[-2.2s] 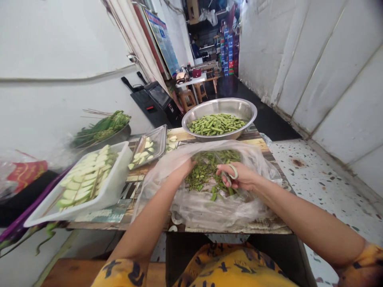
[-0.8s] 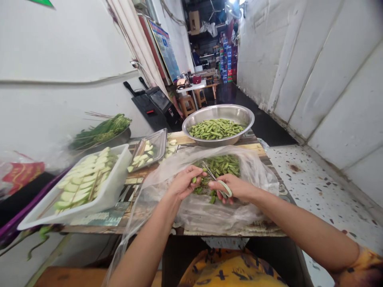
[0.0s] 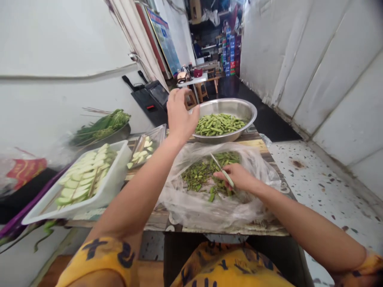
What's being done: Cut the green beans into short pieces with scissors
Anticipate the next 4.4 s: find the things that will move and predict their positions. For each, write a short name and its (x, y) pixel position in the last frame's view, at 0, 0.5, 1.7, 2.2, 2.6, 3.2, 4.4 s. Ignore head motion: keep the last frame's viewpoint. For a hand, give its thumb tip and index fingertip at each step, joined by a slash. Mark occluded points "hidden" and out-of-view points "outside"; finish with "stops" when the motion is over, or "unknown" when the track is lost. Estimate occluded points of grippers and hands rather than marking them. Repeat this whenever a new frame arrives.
scissors with pale green handles: (223, 171) (223, 169) (223, 171) (225, 169) (229, 165) (222, 174) (218, 179)
clear plastic bag of green beans: (215, 187) (209, 186) (212, 184) (211, 183) (208, 188) stops
left hand: (200, 109)/(194, 98) (177, 180)/(180, 176) (172, 173)/(170, 174) (172, 170)/(173, 170) (212, 182)/(215, 176) (206, 171)/(204, 171) (204, 172)/(203, 171)
right hand: (213, 175)/(224, 182) (215, 173)/(224, 178) (214, 175)/(224, 180) (216, 171)/(226, 178) (219, 167)/(225, 163) (215, 180)/(226, 181) (210, 187)/(221, 190)

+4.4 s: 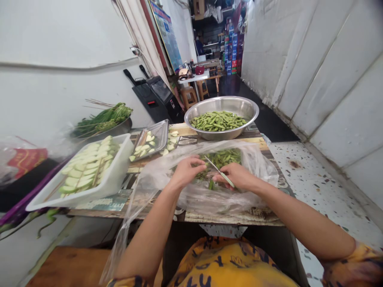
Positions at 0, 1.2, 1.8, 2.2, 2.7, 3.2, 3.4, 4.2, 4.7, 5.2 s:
left hand: (206, 166)/(205, 165) (212, 166)/(207, 168) (205, 170)/(206, 170) (201, 167)/(204, 165) (208, 162)/(206, 166) (210, 163)/(209, 165) (215, 164)/(213, 166) (213, 168)/(212, 169) (209, 165)/(205, 164) (214, 166)/(206, 166)
right hand: (213, 180)/(223, 184) (211, 179)/(221, 185) (216, 176)/(229, 181) (216, 177)/(229, 181) (216, 180)/(228, 183) (217, 176)/(230, 181) (217, 176)/(230, 181) (216, 180)/(227, 185) (214, 178)/(225, 184) (214, 179)/(224, 185)

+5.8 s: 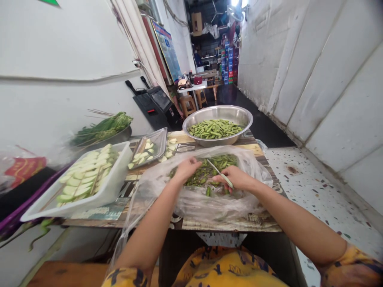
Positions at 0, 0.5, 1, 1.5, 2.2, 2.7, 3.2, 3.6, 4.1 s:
scissors with pale green handles: (221, 175) (220, 176) (219, 177) (219, 180) (218, 179) (219, 182) (224, 173) (229, 167) (232, 167)
left hand: (203, 164)/(198, 165) (202, 167)/(200, 167) (207, 171)/(205, 175) (206, 173)/(200, 175) (204, 166)/(196, 170) (204, 174)/(197, 177) (204, 107)/(202, 98) (206, 167)/(214, 162) (210, 178)/(213, 173)
right hand: (212, 178)/(225, 187) (211, 180)/(225, 190) (211, 183)/(223, 189) (211, 187)/(223, 192) (209, 183)/(222, 191) (210, 189)/(223, 194) (215, 176)/(229, 184) (220, 169)/(229, 173) (231, 169)/(234, 167)

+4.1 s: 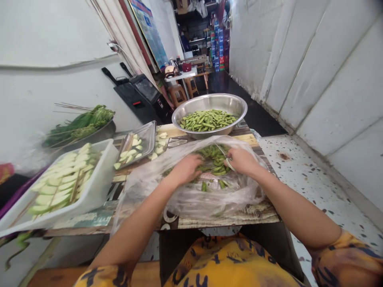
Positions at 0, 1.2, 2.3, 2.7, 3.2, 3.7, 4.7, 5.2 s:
scissors with pale green handles: (227, 159) (215, 177) (212, 175) (217, 170) (218, 171) (216, 173) stops
left hand: (205, 173)/(208, 168) (201, 173)/(200, 172) (197, 169)/(192, 172) (189, 170)/(190, 167) (200, 167)/(201, 170) (202, 166)/(199, 166) (196, 165)/(196, 167) (202, 170)/(197, 168)
right hand: (226, 162)/(229, 159) (207, 186)/(221, 188) (202, 182)/(215, 189) (209, 177)/(222, 181) (211, 178)/(223, 182) (207, 181)/(219, 184) (206, 180)/(218, 184) (205, 180)/(215, 186)

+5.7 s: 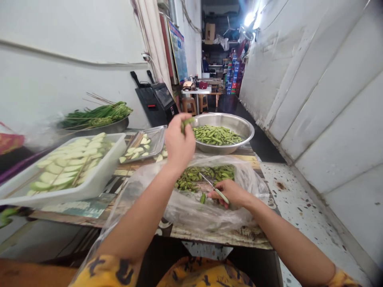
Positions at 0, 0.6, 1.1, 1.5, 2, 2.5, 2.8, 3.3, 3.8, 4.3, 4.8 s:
scissors with pale green handles: (215, 189) (221, 177) (219, 179) (219, 181) (213, 183) (211, 187) (212, 188) (213, 185) stops
left hand: (189, 125)/(191, 115) (190, 170)/(200, 164) (195, 175)/(198, 174) (200, 183)/(203, 182) (203, 173)/(198, 172) (205, 177)/(203, 175) (204, 180)/(202, 180) (204, 170)/(198, 169) (207, 177)/(201, 174) (197, 171)/(192, 168) (201, 178)/(200, 178)
right hand: (207, 196)/(218, 200) (211, 179)/(221, 187) (211, 183)/(220, 190) (209, 186)/(221, 192) (205, 181)/(206, 194) (202, 191)/(206, 196) (202, 191)/(212, 201) (204, 184)/(207, 195) (205, 183)/(208, 194) (207, 180)/(209, 192) (206, 185)/(209, 196)

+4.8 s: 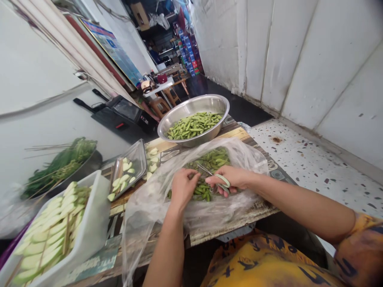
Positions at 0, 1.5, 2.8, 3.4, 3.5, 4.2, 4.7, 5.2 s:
left hand: (198, 174)/(199, 174) (200, 171)/(196, 174) (200, 174)/(200, 181) (200, 174)/(199, 177) (197, 172)/(196, 174) (199, 172)/(196, 173) (194, 176)/(192, 179) (191, 172)/(191, 172)
right hand: (204, 180)/(213, 188) (202, 183)/(214, 190) (205, 189)/(217, 193) (205, 191)/(219, 193) (204, 186)/(218, 189) (203, 185)/(215, 192) (204, 182)/(217, 188) (204, 185)/(217, 190)

